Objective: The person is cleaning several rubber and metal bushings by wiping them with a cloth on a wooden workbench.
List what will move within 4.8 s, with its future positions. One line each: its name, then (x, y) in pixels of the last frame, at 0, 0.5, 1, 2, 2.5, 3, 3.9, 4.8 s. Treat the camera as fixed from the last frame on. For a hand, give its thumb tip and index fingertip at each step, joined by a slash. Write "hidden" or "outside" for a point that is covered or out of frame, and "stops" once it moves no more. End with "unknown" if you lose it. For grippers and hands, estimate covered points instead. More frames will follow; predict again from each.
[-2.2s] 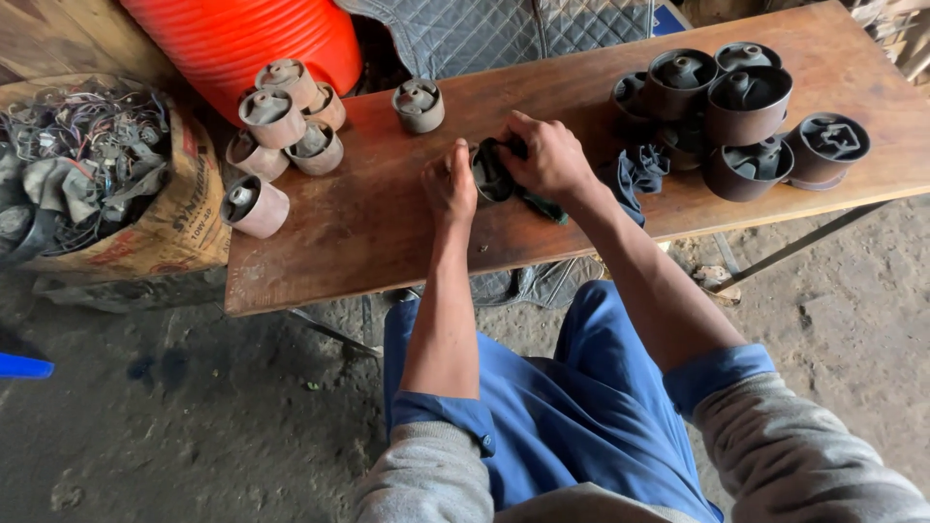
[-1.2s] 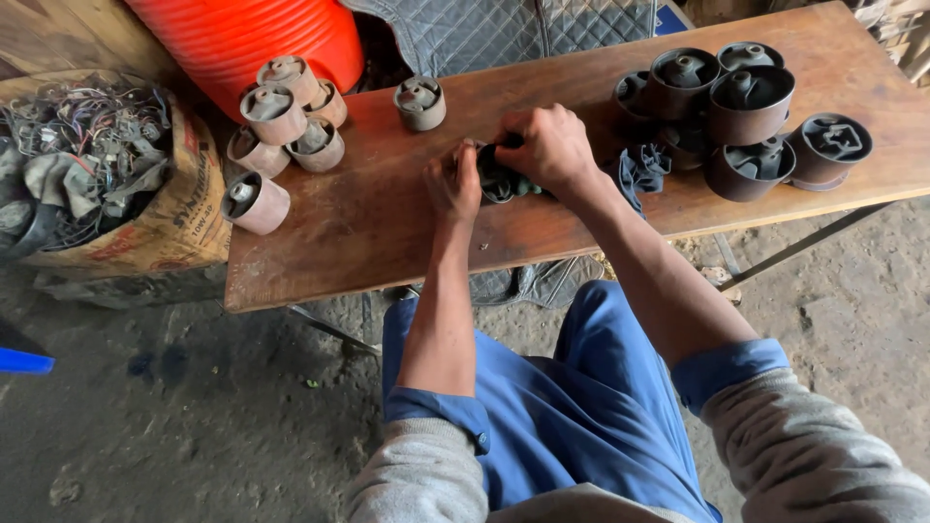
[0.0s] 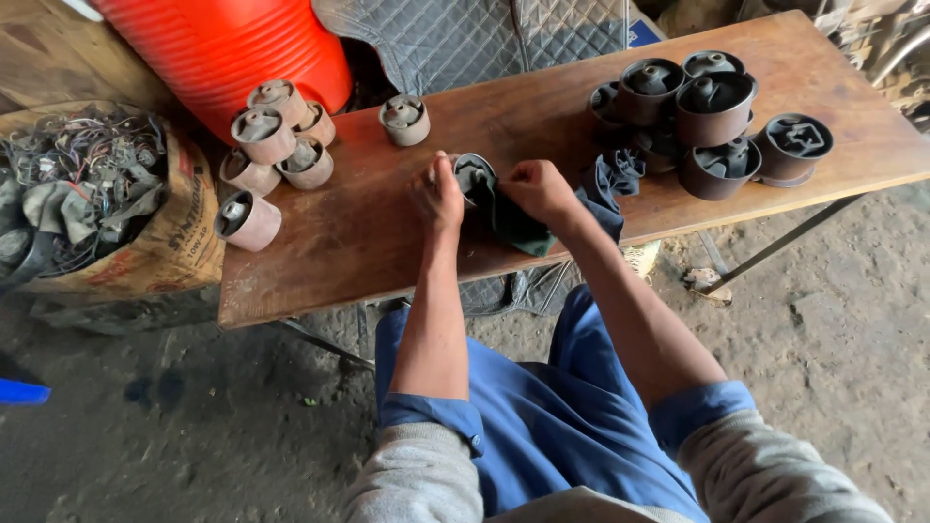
small metal and rubber bushing: (472, 179) (471, 178) (477, 191) (478, 193) (492, 192) (490, 189) stops
dark green cloth: (519, 222) (495, 221) (523, 220) (522, 211) (518, 212) (521, 222) (511, 214) (525, 235)
left hand: (440, 151)/(450, 165) (444, 139)/(453, 158) (496, 203)/(455, 200) (459, 144)/(478, 161) (471, 135)/(494, 162) (488, 130)/(499, 158) (471, 133)/(486, 160) (471, 140)/(480, 164)
right hand: (498, 185)/(507, 192) (485, 207)/(481, 195) (498, 167)/(496, 165) (529, 176)/(526, 169) (513, 179)/(513, 170) (500, 179)/(493, 175) (511, 194)/(493, 171) (496, 173)/(494, 167)

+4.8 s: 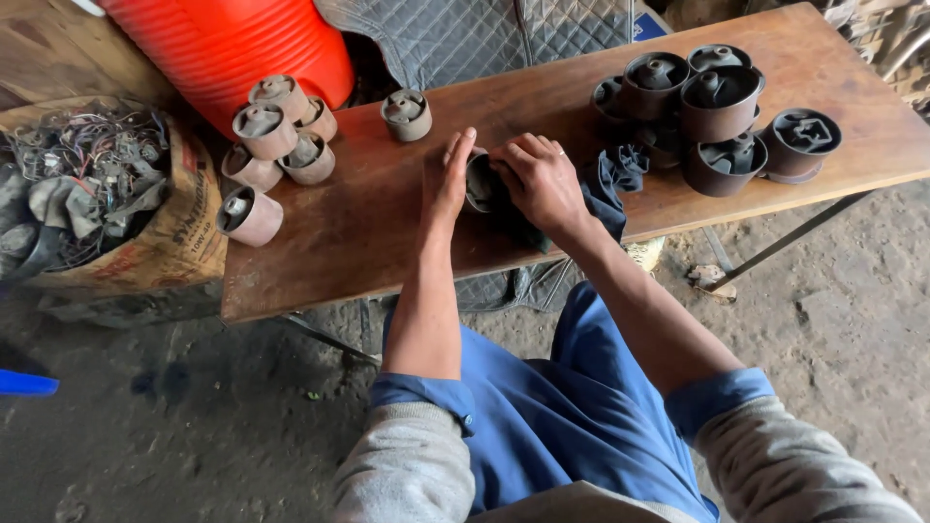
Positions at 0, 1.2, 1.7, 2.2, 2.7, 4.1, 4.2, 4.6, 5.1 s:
small metal and rubber bushing: (482, 183) (474, 176) (474, 176) (467, 172) (472, 171) (476, 175) (477, 173) (481, 166) (476, 174)
dark green cloth: (525, 227) (508, 263) (528, 251) (478, 255) (469, 268) (404, 198) (455, 244) (455, 252) (456, 268)
left hand: (470, 132)/(480, 155) (450, 129)/(470, 150) (450, 130)/(471, 149) (449, 129)/(471, 149) (443, 132)/(466, 151) (419, 158)/(424, 148) (447, 137)/(462, 158) (448, 131)/(466, 150) (453, 134)/(459, 163)
right hand: (496, 165)/(493, 159) (482, 226)/(482, 199) (496, 198)/(490, 197) (463, 201)/(464, 183) (463, 202)/(453, 186) (415, 190)/(411, 166) (459, 168)/(466, 146) (459, 196)/(454, 163) (459, 208)/(464, 200)

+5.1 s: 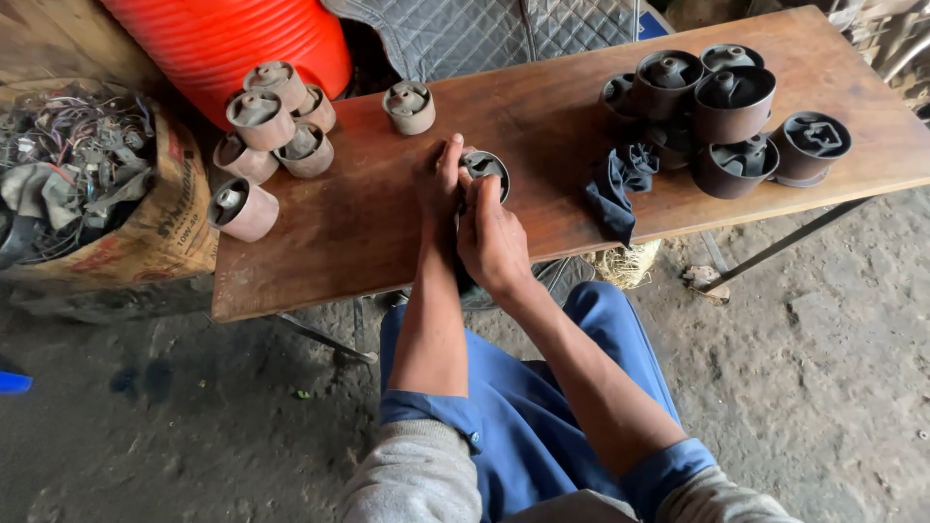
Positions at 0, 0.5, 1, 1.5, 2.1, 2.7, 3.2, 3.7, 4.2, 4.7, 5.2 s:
dark green cloth: (465, 273) (496, 279) (514, 252) (509, 275) (518, 259) (496, 265) (498, 262) (501, 264) (497, 273) (492, 267) (487, 251)
right hand: (469, 211)/(474, 203) (490, 229)/(489, 222) (521, 167)/(514, 150) (497, 217)/(473, 187) (523, 191)/(509, 158) (503, 218)/(489, 197) (499, 189)/(495, 164) (507, 198)/(507, 174) (509, 219)/(508, 193) (503, 214)/(497, 196) (495, 171)/(482, 169)

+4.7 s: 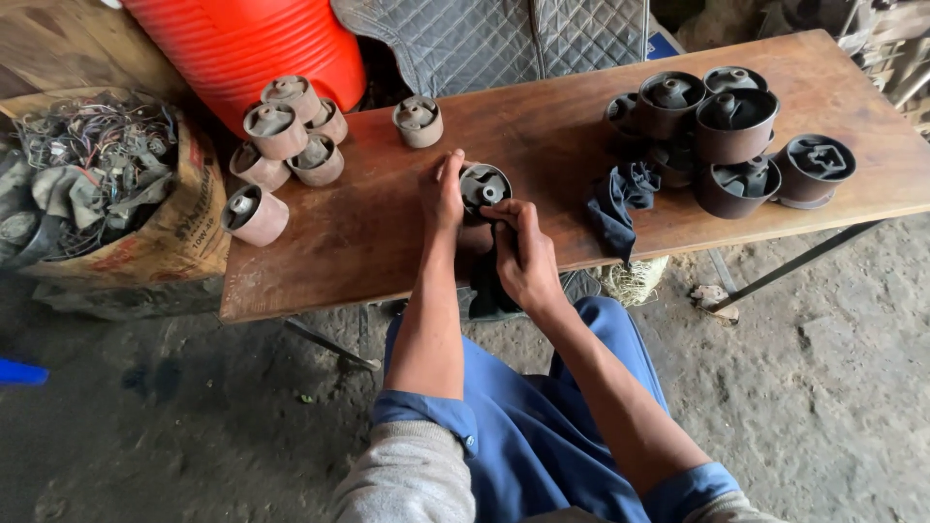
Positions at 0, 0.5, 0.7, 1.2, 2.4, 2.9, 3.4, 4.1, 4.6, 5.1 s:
small metal and rubber bushing: (484, 193) (473, 179) (480, 179) (480, 186) (473, 169) (480, 175) (488, 192) (487, 192) (483, 195) (463, 197)
dark green cloth: (490, 279) (480, 263) (481, 275) (487, 261) (481, 252) (480, 257) (546, 194) (530, 201) stops
dark blue cloth: (620, 203) (620, 203) (620, 203) (620, 203) (620, 203) (620, 203) (620, 203) (616, 182) (614, 171) (569, 194)
left hand: (470, 150)/(472, 176) (466, 152)/(468, 176) (469, 152)/(472, 176) (464, 153)/(472, 173) (459, 149)/(473, 167) (455, 149)/(476, 165) (456, 151)/(473, 166) (463, 145)/(469, 175) (478, 176)/(469, 146) (494, 210)/(446, 139)
right hand: (502, 228)/(496, 210) (494, 186)/(481, 183) (471, 208)/(461, 190) (497, 200)/(499, 182) (476, 183)/(496, 177) (479, 197)/(477, 183) (605, 125)/(615, 112) (603, 214)/(619, 182) (639, 167)/(640, 161) (584, 197)/(591, 183)

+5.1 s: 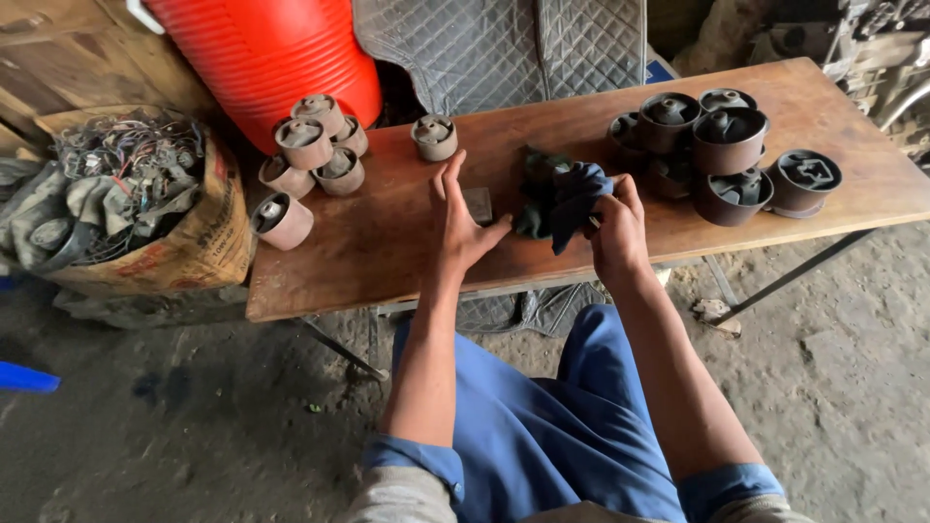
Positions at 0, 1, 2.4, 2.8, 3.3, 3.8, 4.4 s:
dark blue cloth: (577, 199) (543, 183) (495, 277) (497, 213) (498, 177) (493, 235) (483, 196)
left hand: (506, 218)/(462, 153) (484, 174)/(487, 188) (486, 208)/(491, 204) (506, 235)/(491, 191) (486, 202)/(484, 205) (493, 215)/(481, 196) (487, 221)/(478, 200)
right hand: (590, 206)/(595, 193) (482, 208)/(495, 173) (471, 211)/(478, 184) (499, 168)/(498, 184) (486, 231)/(477, 200) (483, 193)/(478, 175) (478, 208)/(468, 186)

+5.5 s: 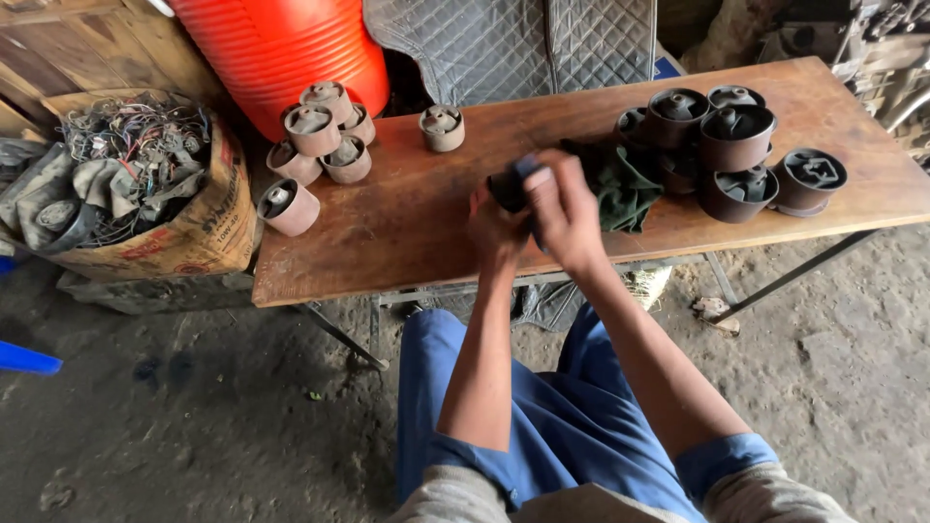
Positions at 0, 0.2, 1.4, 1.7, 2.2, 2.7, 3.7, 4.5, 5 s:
dark blue cloth: (527, 174) (527, 174) (493, 176) (518, 190) (504, 200) (488, 191) (586, 215) (493, 183) (508, 187)
left hand: (518, 195)/(494, 176) (499, 184)/(505, 171) (514, 195)/(496, 193) (488, 201)/(493, 198) (528, 214)/(501, 189) (513, 220)/(498, 206) (530, 199)/(494, 167) (528, 208)/(508, 195) (530, 216)/(496, 185)
right hand: (540, 174)/(535, 155) (501, 208)/(502, 183) (499, 189)/(486, 173) (507, 233)/(498, 208) (485, 164)/(499, 186) (492, 183)/(502, 191) (622, 196)/(598, 196) (494, 181)/(495, 176) (495, 156)/(507, 185)

